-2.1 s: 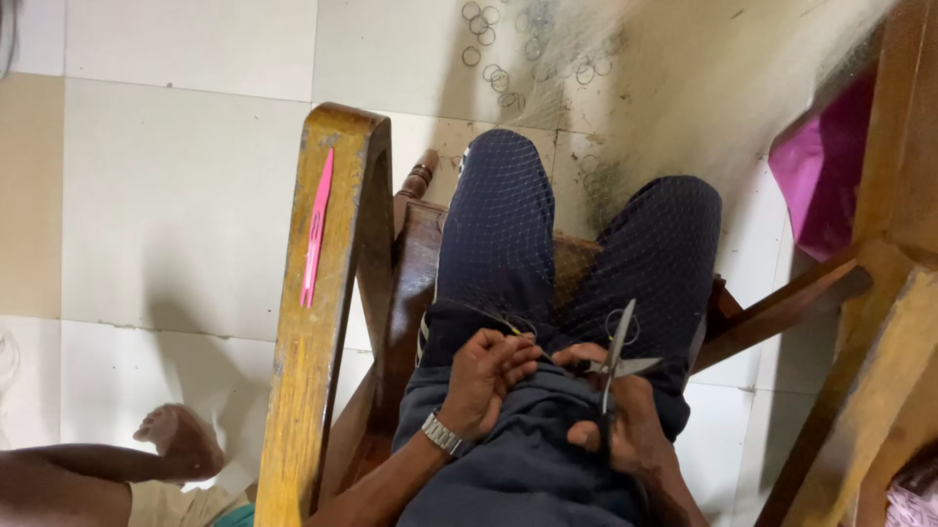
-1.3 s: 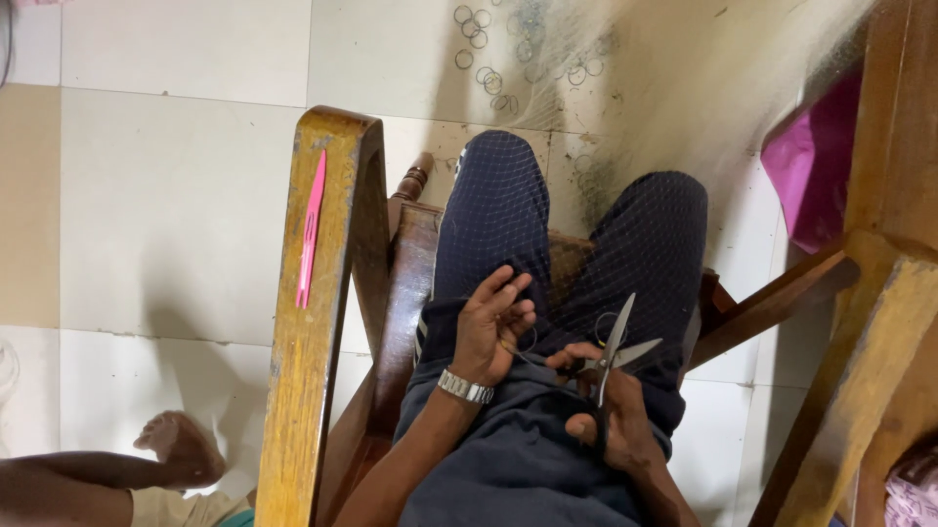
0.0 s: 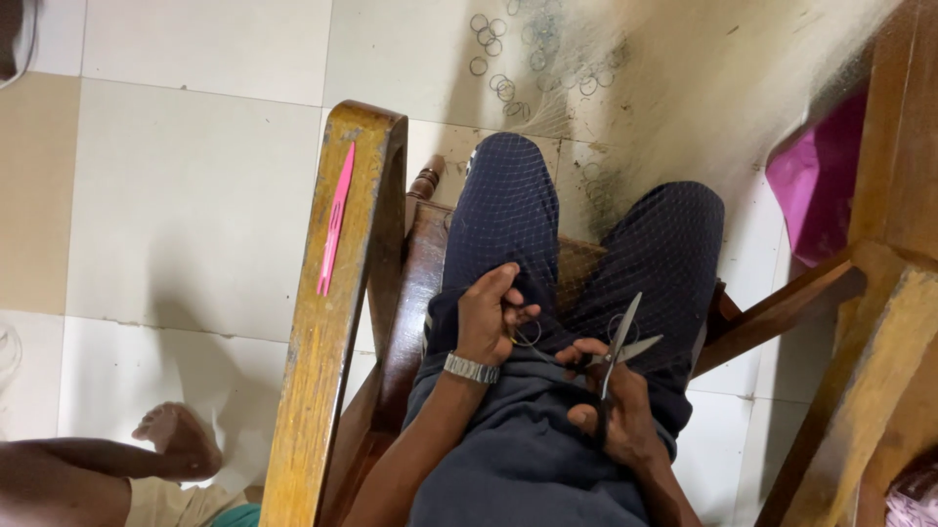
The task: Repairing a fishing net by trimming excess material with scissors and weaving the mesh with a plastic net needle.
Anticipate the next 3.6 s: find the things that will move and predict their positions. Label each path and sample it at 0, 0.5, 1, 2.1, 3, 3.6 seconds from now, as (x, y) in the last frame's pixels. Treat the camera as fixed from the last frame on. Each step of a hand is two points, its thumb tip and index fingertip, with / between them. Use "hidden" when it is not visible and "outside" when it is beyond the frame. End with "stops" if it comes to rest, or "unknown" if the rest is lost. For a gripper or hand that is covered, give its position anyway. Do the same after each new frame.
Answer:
black-handled scissors: (611, 363) (604, 351) (601, 357) (602, 354) (575, 343) (557, 325)
left hand: (510, 269)/(519, 269) (509, 281)/(513, 290) (513, 280)/(517, 282) (509, 285)/(513, 288) (509, 295)/(509, 296) (513, 298)/(513, 298)
right hand: (575, 408)/(576, 341) (569, 391)/(573, 333) (564, 400)/(571, 339) (567, 396)/(570, 341) (586, 390)/(599, 363) (571, 349)/(577, 347)

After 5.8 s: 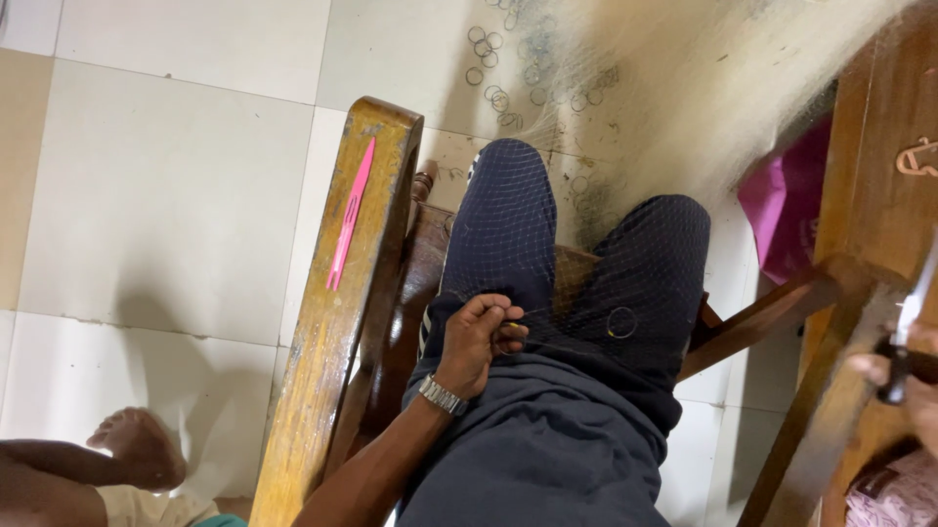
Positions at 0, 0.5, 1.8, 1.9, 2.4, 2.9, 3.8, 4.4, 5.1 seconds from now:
black-handled scissors: (906, 322) (654, 331) (553, 325) (550, 323) (545, 318) (534, 310) (533, 308) (569, 294) (532, 300)
fine mesh fishing net with rings: (532, 278) (533, 279) (527, 276) (525, 275) (525, 274) (525, 275) (526, 274) (524, 274) (519, 261)
left hand: (500, 308)/(507, 304) (501, 307)/(509, 306) (498, 310)/(505, 302) (498, 310)/(505, 303) (498, 309)/(503, 302) (498, 310)/(505, 303) (499, 309)/(505, 302) (499, 311)/(504, 304) (481, 264)/(489, 257)
right hand: (837, 363)/(865, 321) (644, 381)/(624, 346) (552, 360)/(563, 356) (551, 359)/(558, 352) (551, 358)/(552, 348) (546, 349)/(543, 342) (538, 348)/(541, 343) (568, 350)/(573, 316) (516, 351)/(518, 319)

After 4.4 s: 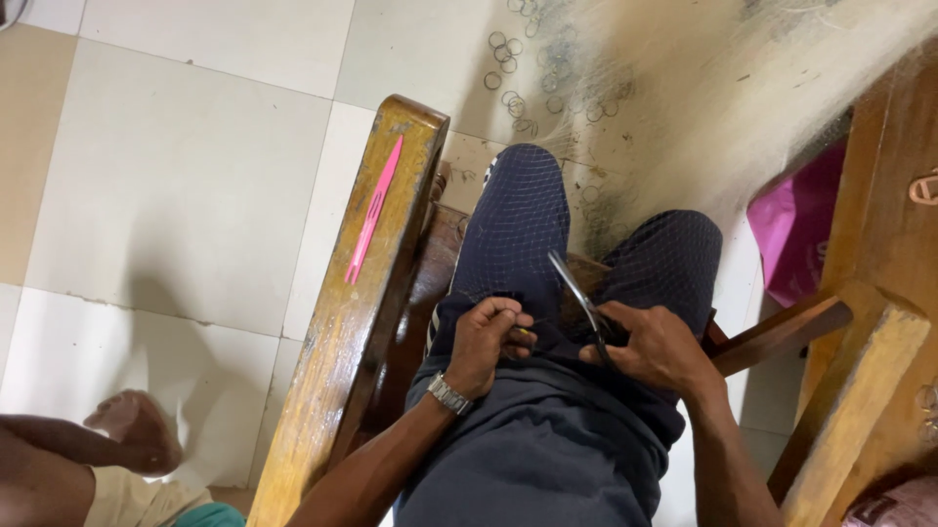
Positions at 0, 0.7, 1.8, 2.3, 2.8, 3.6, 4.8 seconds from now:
black-handled scissors: (585, 303) (551, 307) (550, 305) (541, 310) (530, 309) (519, 302) (919, 383)
fine mesh fishing net with rings: (539, 280) (536, 266) (531, 262) (529, 263) (529, 262) (530, 263) (561, 276)
left hand: (512, 315)/(517, 309) (498, 267)/(506, 260) (503, 266)/(503, 268) (505, 267)/(507, 266) (503, 267)/(504, 267) (502, 267)/(504, 264) (509, 263)/(512, 265)
right hand: (580, 359)/(587, 325) (526, 356)/(530, 324) (530, 351)/(544, 322) (524, 351)/(537, 323) (515, 355)/(537, 329) (507, 347)/(534, 325) (907, 425)/(905, 389)

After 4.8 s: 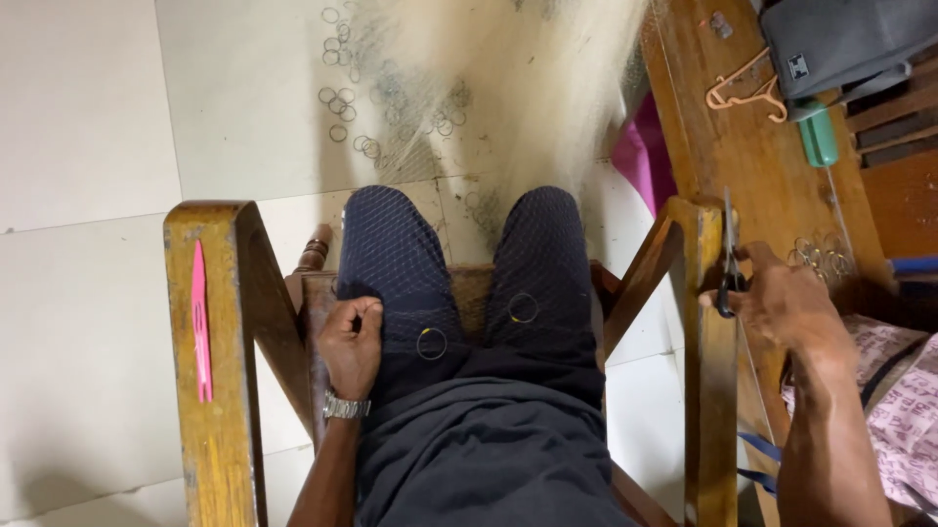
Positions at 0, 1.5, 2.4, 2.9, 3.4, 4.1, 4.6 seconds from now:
pink plastic net needle: (201, 319) (197, 301) (467, 323) (471, 336) (472, 342) stops
left hand: (373, 305)/(377, 305) (209, 318)/(183, 309) (455, 345)/(460, 349) (458, 354)/(465, 363) (461, 352)/(468, 355) (459, 354)/(467, 359) (461, 357)/(469, 363)
right hand: (746, 296)/(735, 266) (613, 343)/(608, 324) (467, 321)/(463, 340) (472, 319)/(471, 353) (471, 325)/(480, 357) stops

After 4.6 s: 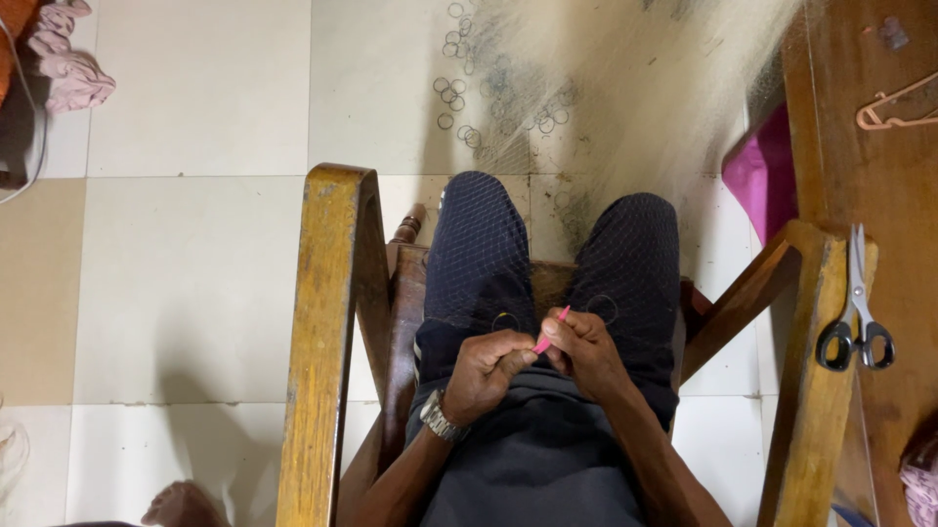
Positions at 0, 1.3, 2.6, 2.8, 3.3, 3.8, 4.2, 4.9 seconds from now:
left hand: (536, 345)/(542, 353) (532, 343)/(541, 340) (547, 357)/(550, 362) (552, 357)/(553, 364) (548, 354)/(550, 362) (539, 353)/(541, 356) (548, 357)/(544, 365) (552, 361)/(549, 363)
right hand: (544, 323)/(551, 354) (552, 319)/(539, 326) (561, 330)/(553, 354) (561, 333)/(555, 355) (559, 329)/(555, 354) (556, 330)/(542, 347) (557, 328)/(548, 352) (555, 328)/(555, 353)

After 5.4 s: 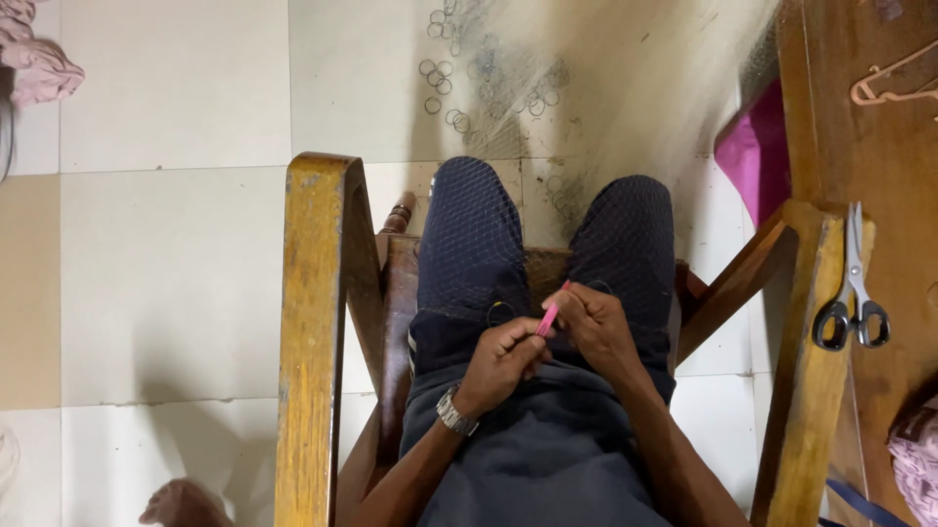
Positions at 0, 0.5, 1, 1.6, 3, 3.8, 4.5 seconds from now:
pink plastic net needle: (550, 316) (516, 301) (511, 309) (522, 311) (571, 249) (565, 256) (523, 260)
fine mesh fishing net with rings: (503, 281) (498, 280) (495, 271) (495, 273) (507, 255) (502, 261) (496, 255)
left hand: (542, 336)/(554, 333) (524, 312)/(527, 311) (492, 301)/(491, 283) (463, 291)/(464, 275) (477, 260)/(489, 248) (477, 276)/(483, 264) (507, 276)/(508, 265)
right hand: (552, 291)/(553, 315) (523, 339)/(521, 292) (536, 332)/(512, 305) (535, 332)/(517, 309) (570, 263)/(563, 255) (561, 273)/(557, 263) (533, 282)/(513, 257)

